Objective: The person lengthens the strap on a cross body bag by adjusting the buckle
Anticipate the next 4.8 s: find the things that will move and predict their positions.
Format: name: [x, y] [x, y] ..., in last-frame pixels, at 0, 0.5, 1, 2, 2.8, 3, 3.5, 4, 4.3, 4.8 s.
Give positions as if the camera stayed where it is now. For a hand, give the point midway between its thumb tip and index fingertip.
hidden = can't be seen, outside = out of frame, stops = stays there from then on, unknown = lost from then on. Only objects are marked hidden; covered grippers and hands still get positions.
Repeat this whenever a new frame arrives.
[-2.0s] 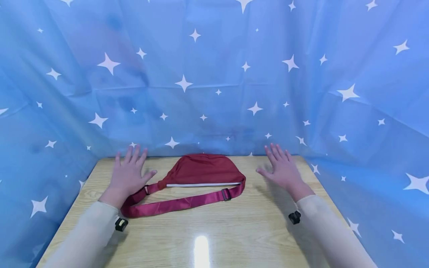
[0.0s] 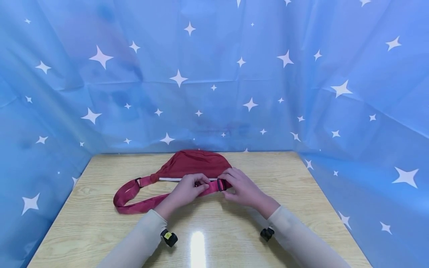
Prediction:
right hand: [226, 185] [223, 187] [222, 187] [218, 189] [217, 186] [218, 186] [219, 186] [219, 182] [221, 180] [214, 186]

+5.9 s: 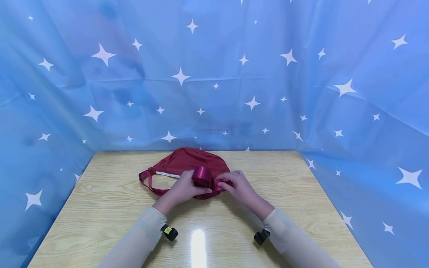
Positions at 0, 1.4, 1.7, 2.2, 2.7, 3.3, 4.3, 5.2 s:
left hand: [216, 185] [208, 180] [209, 180] [206, 180] [208, 181] [209, 184] [202, 184] [206, 185]
right hand: [222, 182] [226, 180] [215, 181] [226, 179] [221, 182] [210, 184] stops

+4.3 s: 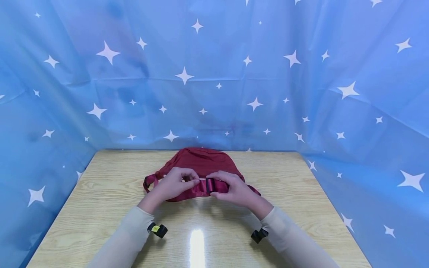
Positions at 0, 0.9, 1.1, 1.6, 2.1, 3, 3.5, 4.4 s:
left hand: [203, 183] [207, 184] [206, 183] [202, 182] [206, 183] [211, 183] [213, 187] [209, 187]

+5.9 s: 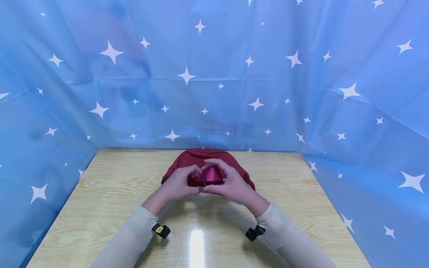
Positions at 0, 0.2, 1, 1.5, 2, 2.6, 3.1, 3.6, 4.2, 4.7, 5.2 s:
left hand: [208, 183] [209, 184] [208, 182] [200, 181] [202, 180] [199, 180] [202, 180] [203, 180] [200, 181] [200, 182] [204, 182]
right hand: [209, 176] [215, 177] [226, 188] [236, 186] [225, 187] [232, 182] [229, 185] [216, 184] [225, 183] [240, 182] [217, 182]

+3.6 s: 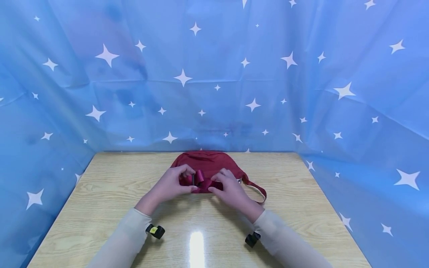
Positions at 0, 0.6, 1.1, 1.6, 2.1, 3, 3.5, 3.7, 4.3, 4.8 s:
right hand: [215, 185] [224, 185] [238, 183] [216, 183] [207, 184] stops

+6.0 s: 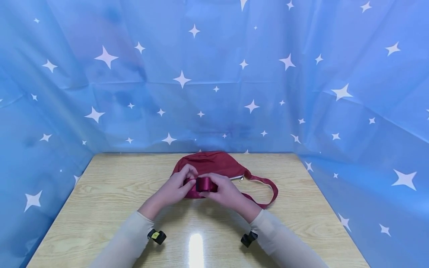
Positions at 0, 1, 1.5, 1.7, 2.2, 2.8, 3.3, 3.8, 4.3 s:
left hand: [202, 179] [201, 181] [204, 186] [205, 186] [205, 187] [203, 187] [202, 187] stops
right hand: [204, 187] [203, 188] [206, 185] [206, 182] [205, 186] [204, 186] [206, 182] [202, 185] [209, 177]

